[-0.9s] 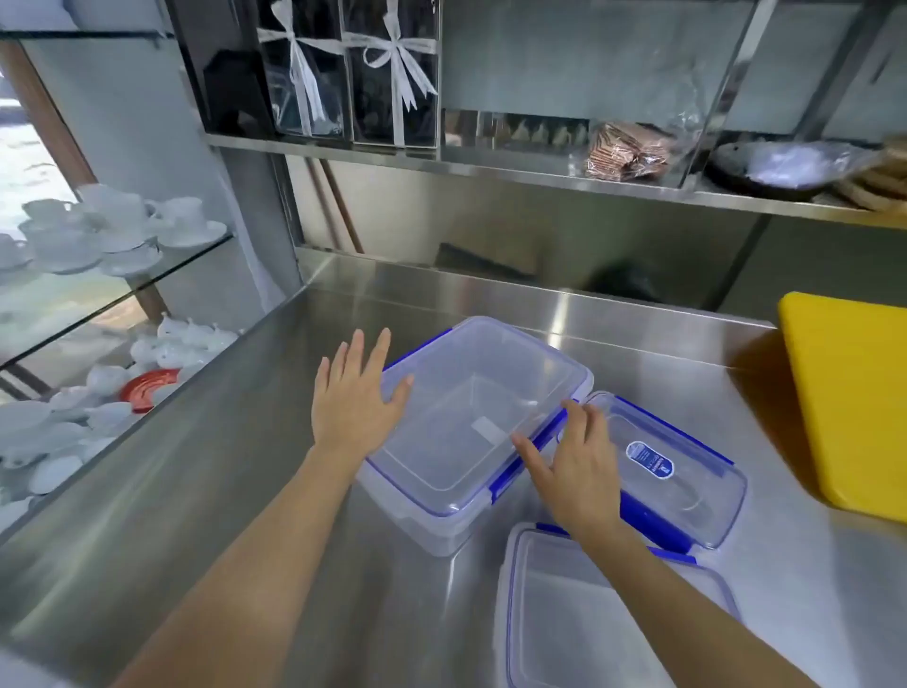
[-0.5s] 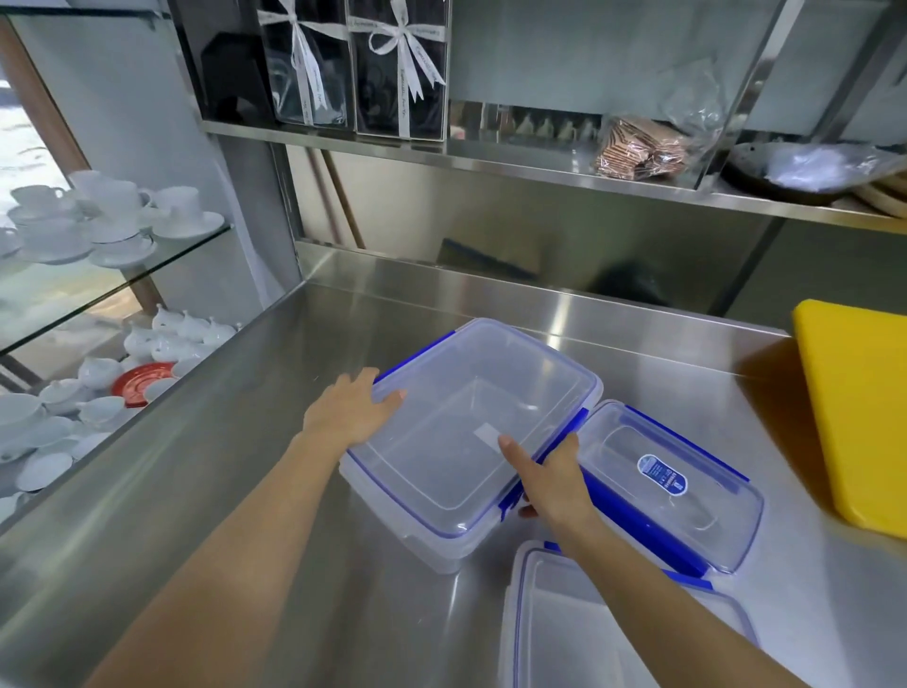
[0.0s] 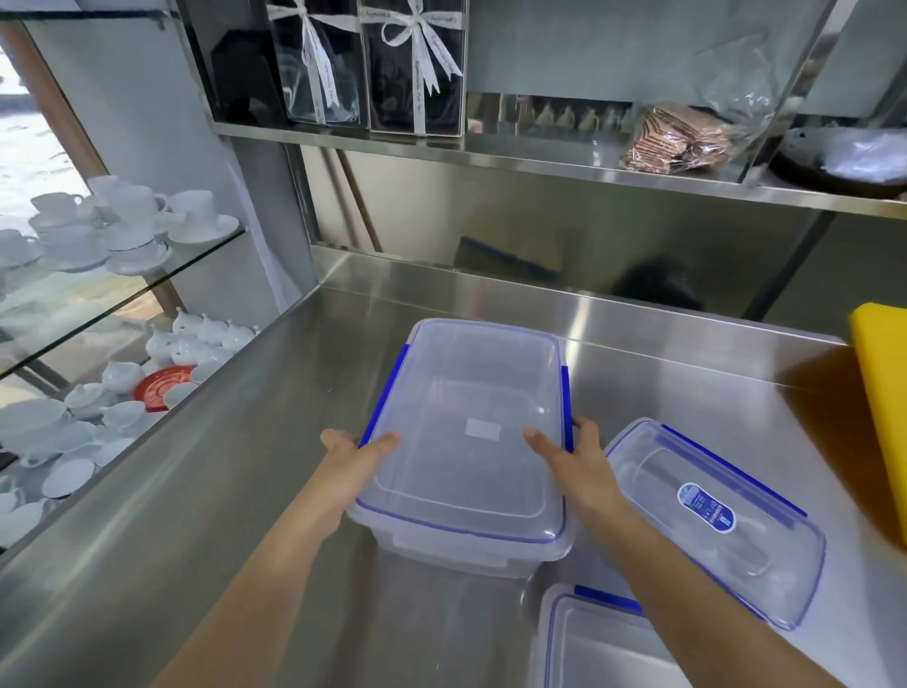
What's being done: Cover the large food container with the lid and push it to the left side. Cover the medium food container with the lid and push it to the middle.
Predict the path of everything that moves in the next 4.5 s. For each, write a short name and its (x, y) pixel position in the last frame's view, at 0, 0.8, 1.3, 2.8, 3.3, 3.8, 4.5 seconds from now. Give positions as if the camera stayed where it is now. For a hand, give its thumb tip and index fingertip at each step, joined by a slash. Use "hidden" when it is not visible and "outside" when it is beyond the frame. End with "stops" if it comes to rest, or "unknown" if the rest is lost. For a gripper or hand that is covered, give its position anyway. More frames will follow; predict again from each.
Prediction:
large clear food container with blue clips: (471, 437) (431, 344) (430, 342) (414, 341) stops
clear food container with blue lid label: (709, 516) (709, 516) (709, 516) (638, 488) (605, 408) (579, 361) (579, 358)
left hand: (399, 429)/(362, 442) (369, 335)/(346, 339) (366, 328)/(335, 334) (628, 487)/(579, 463) (580, 413)/(560, 401) (547, 354)/(536, 350) (577, 433)/(553, 419)
right hand: (528, 428)/(556, 417) (459, 342)/(497, 339) (465, 331)/(498, 329) (691, 492)/(708, 478) (645, 405)/(660, 397) (612, 358)/(621, 353) (633, 431)/(647, 410)

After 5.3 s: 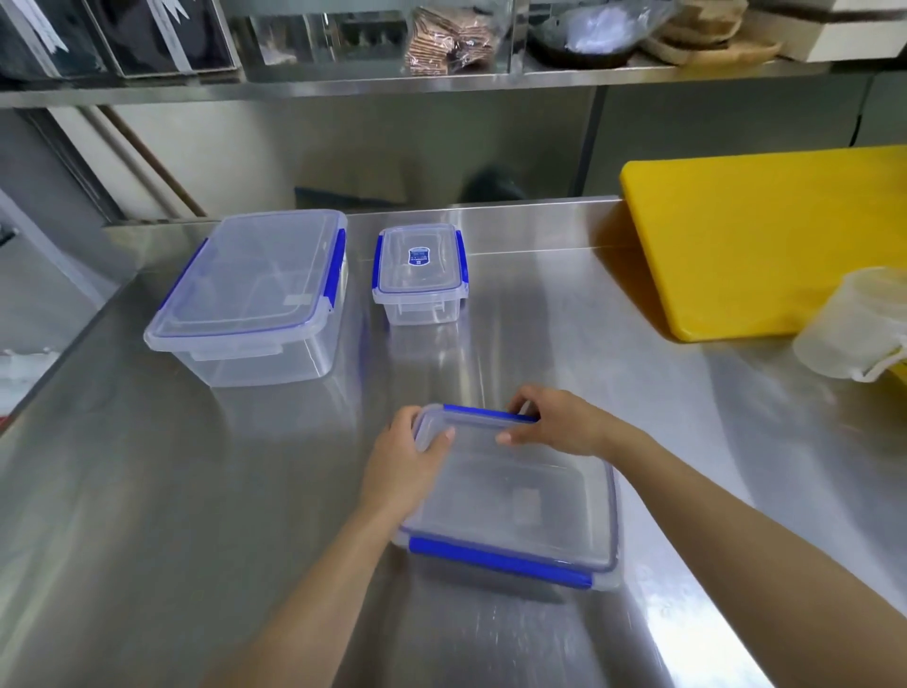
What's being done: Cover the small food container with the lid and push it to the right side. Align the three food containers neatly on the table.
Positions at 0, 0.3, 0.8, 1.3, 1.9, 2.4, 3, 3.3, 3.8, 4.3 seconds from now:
clear food container with blue lid label: (419, 270) (419, 270) (419, 270) (419, 270) (419, 270) (419, 270) (419, 270) (419, 270) (444, 273) (466, 258)
small plain clear food container with blue clips: (513, 492) (499, 431) (509, 423) (531, 358) (526, 265) (549, 254) (596, 256) (535, 234) (604, 249) (604, 249)
left hand: (453, 430)/(432, 416) (441, 422)/(384, 404) (516, 496)/(461, 398) (543, 417)/(494, 335) (527, 298)/(483, 264) (554, 288)/(512, 258) (609, 282)/(561, 254) (447, 226)/(414, 204) (432, 278)/(410, 263) (450, 267)/(426, 251)
right hand: (494, 441)/(509, 419) (528, 387)/(559, 396) (527, 424)/(545, 374) (554, 409)/(562, 330) (542, 290)/(553, 257) (575, 259)/(580, 247) (627, 262)/(631, 250) (522, 220)/(541, 209) (455, 279)/(472, 255) (479, 275)/(495, 248)

